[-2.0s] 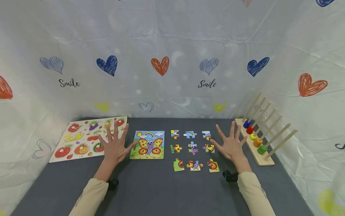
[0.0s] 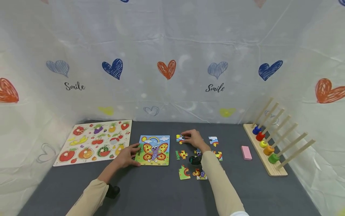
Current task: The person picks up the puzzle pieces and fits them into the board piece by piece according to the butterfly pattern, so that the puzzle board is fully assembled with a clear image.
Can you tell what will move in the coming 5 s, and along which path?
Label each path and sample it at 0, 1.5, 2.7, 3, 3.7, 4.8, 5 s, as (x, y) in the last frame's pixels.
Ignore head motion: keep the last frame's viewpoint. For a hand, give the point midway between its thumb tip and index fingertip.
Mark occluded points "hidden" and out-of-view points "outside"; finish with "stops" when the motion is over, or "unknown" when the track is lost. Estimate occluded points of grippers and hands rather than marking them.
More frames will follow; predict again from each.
sun corner puzzle piece: (180, 139) (147, 140) stops
right hand: (180, 138) (149, 141) (145, 141) (147, 141) (180, 138) (199, 140) (199, 140)

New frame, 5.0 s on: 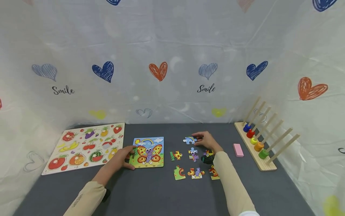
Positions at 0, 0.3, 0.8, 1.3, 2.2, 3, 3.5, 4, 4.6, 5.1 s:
rainbow puzzle piece: (190, 140) (189, 140) (187, 140) (187, 137) (157, 141) (146, 142) stops
right hand: (192, 140) (192, 140) (190, 142) (189, 138) (159, 141) (148, 142) (149, 143) (149, 142) (146, 141) (164, 137)

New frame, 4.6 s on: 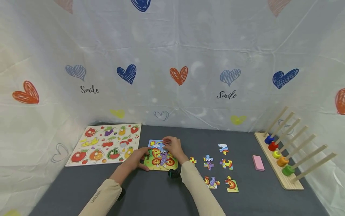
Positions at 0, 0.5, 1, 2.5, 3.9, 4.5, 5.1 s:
cloud corner puzzle piece: (223, 148) (223, 148) (223, 148) (217, 148) (173, 145) stops
right hand: (161, 143) (179, 141) (214, 143) (220, 148) (174, 145) (173, 145) (171, 145)

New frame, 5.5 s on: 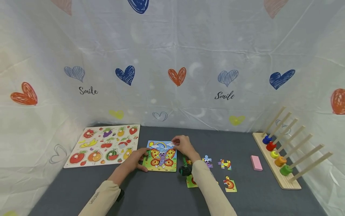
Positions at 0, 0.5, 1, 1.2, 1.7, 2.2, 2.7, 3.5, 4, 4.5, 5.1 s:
tree and wing puzzle piece: (187, 161) (187, 161) (187, 161) (187, 161) (189, 162) (186, 158) (167, 156) (152, 154) stops
right hand: (170, 145) (168, 146) (174, 143) (180, 148) (190, 162) (186, 160) (168, 157) (153, 155) (152, 154) (152, 154) (153, 152)

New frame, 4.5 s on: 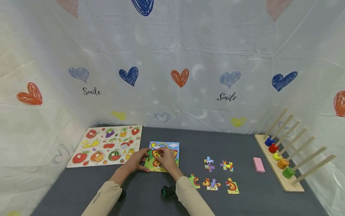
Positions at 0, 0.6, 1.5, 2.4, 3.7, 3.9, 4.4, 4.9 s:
butterfly face puzzle piece: (209, 164) (209, 164) (209, 164) (209, 164) (171, 158) (167, 156) (164, 156) (164, 155)
right hand: (154, 155) (155, 152) (159, 151) (210, 162) (173, 157) (168, 155) (163, 155) (163, 153)

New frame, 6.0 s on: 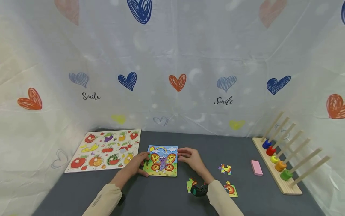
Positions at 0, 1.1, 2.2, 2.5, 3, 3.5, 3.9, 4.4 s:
yellow wing puzzle piece: (225, 169) (225, 168) (173, 158) stops
right hand: (177, 154) (227, 169) (178, 159) (173, 159) (171, 159) (170, 157) (169, 159) (180, 163)

